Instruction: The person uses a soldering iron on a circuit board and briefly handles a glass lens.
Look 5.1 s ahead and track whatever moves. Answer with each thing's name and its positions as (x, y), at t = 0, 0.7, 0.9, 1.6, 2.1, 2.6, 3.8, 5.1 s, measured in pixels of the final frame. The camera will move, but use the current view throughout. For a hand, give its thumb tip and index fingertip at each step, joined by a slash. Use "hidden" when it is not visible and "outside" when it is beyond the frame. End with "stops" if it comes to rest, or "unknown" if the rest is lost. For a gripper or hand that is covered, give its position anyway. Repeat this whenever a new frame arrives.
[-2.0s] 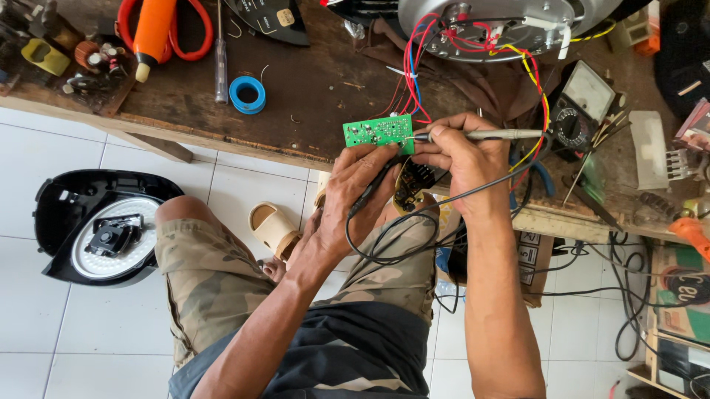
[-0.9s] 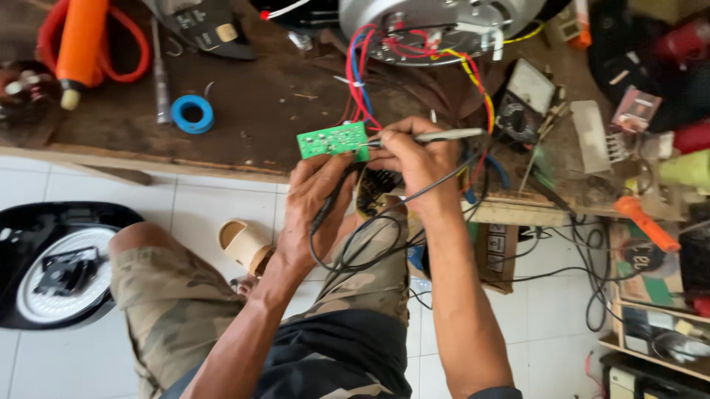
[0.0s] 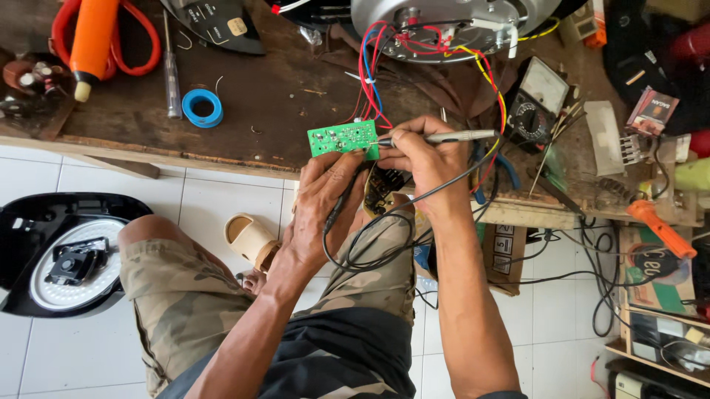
grey pen-shaped soldering iron or probe: (437, 137) (434, 136) (433, 135) (428, 135) (427, 136) (433, 147) (424, 210) (408, 159)
black test probe: (341, 199) (340, 199) (340, 198) (342, 202) (342, 202) (325, 196) (311, 215) (316, 201)
left hand: (366, 174)/(365, 154) (365, 173)/(364, 152) (364, 171)/(364, 152) (368, 173)/(367, 153) (367, 174)/(366, 154) (349, 175)/(346, 153) (326, 172)/(327, 156) (330, 155)/(328, 135)
right hand: (394, 132)/(391, 132) (396, 129)/(391, 132) (395, 126)/(391, 131) (393, 130)/(386, 133) (394, 129)/(387, 131) (396, 134)/(393, 134) (401, 185)/(401, 161) (373, 139)/(385, 117)

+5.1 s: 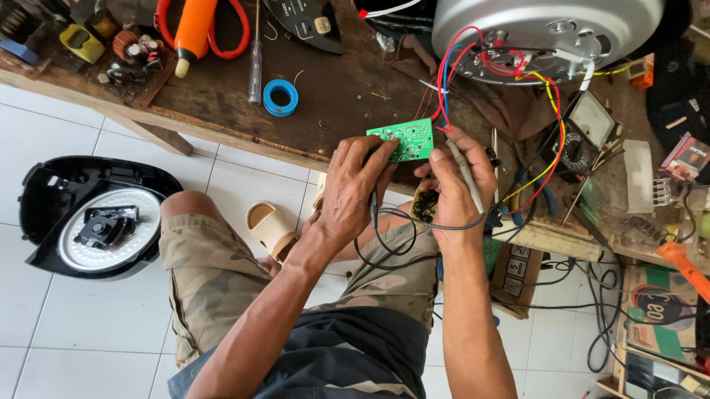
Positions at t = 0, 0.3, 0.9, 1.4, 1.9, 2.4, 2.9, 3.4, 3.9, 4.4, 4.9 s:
grey pen-shaped soldering iron or probe: (465, 174) (470, 176) (465, 186) (469, 192) (469, 190) (475, 190) (473, 188) stops
black test probe: (373, 203) (367, 200) (359, 187) (349, 184) (359, 190) (380, 212) stops
yellow board with black display: (428, 199) (430, 204) (433, 213) (437, 218) (436, 217) (426, 209) stops
left hand: (393, 161)/(395, 142) (386, 156)/(397, 138) (378, 144)/(391, 132) (384, 145)/(393, 139) (387, 146)/(397, 137) (396, 172)/(410, 153) (395, 175)/(407, 157) (393, 174)/(405, 159) stops
right hand: (435, 150)/(448, 131) (437, 155)/(450, 127) (433, 167)/(446, 132) (436, 171)/(449, 134) (437, 171)/(451, 136) (444, 161)/(457, 143) (439, 163)/(458, 143) stops

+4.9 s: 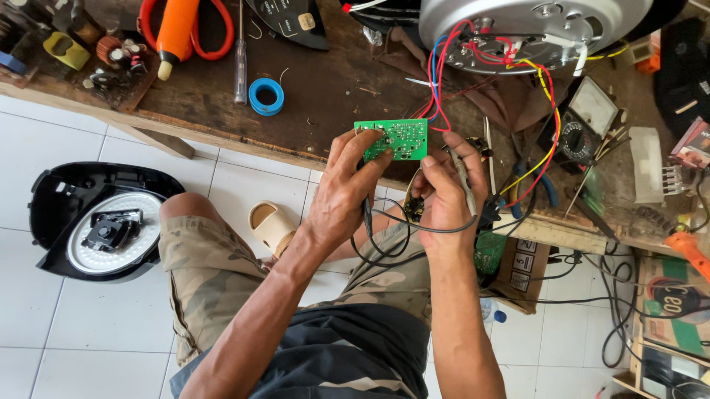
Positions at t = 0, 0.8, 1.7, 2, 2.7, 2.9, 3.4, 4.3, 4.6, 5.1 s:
grey pen-shaped soldering iron or probe: (464, 180) (464, 181) (489, 189) (489, 188) (461, 183) (461, 182) (458, 172) stops
black test probe: (366, 211) (351, 196) (332, 165) (331, 163) (358, 199) (367, 208) stops
yellow board with black display: (415, 204) (417, 210) (427, 210) (428, 209) (414, 208) stops
left hand: (378, 167)/(388, 155) (372, 148)/(382, 134) (379, 143)/(386, 143) (380, 143)/(387, 144) (376, 155)/(384, 149) (380, 161)/(389, 158) (375, 163)/(386, 157) stops
right hand: (427, 159)/(448, 136) (426, 159)/(445, 130) (453, 160)/(478, 134) (453, 159)/(476, 133) (426, 158)/(444, 133) (425, 154)/(442, 135) (420, 154)/(440, 129) stops

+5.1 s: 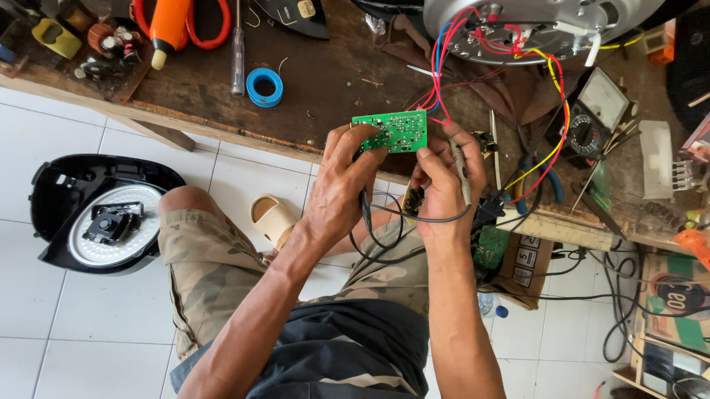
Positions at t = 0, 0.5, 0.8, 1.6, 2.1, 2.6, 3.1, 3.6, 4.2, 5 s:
grey pen-shaped soldering iron or probe: (460, 171) (463, 173) (468, 173) (475, 173) (474, 175) (475, 176) (474, 176) (467, 175) (465, 169) (463, 170)
black test probe: (364, 204) (361, 201) (359, 195) (359, 195) (358, 195) (358, 195) (360, 196) (355, 190) (356, 169) (357, 168)
left hand: (378, 156)/(385, 154) (381, 156)/(383, 141) (385, 156)/(372, 123) (392, 159)/(371, 121) (389, 158)/(370, 122) (391, 161)/(372, 124) (392, 162)/(373, 123) (384, 151)/(366, 111) (385, 139)/(361, 94) (384, 141)/(361, 95)

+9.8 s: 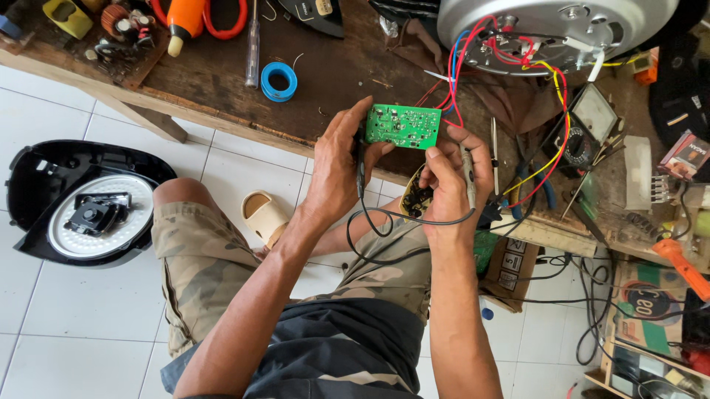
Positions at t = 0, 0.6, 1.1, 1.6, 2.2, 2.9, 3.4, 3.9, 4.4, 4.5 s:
grey pen-shaped soldering iron or probe: (467, 175) (470, 175) (498, 249) hidden hidden hidden hidden hidden hidden hidden
glass lens: (587, 192) (587, 192) (587, 192) (587, 192) (606, 186) (462, 177) (457, 178) (453, 182) stops
right hand: (431, 149)/(452, 132) (433, 150)/(454, 131) (482, 211)/(498, 192) (560, 243)/(549, 247) (598, 183)/(602, 187) (452, 203)/(451, 189) (451, 210)/(447, 204) (444, 213)/(442, 209) stops

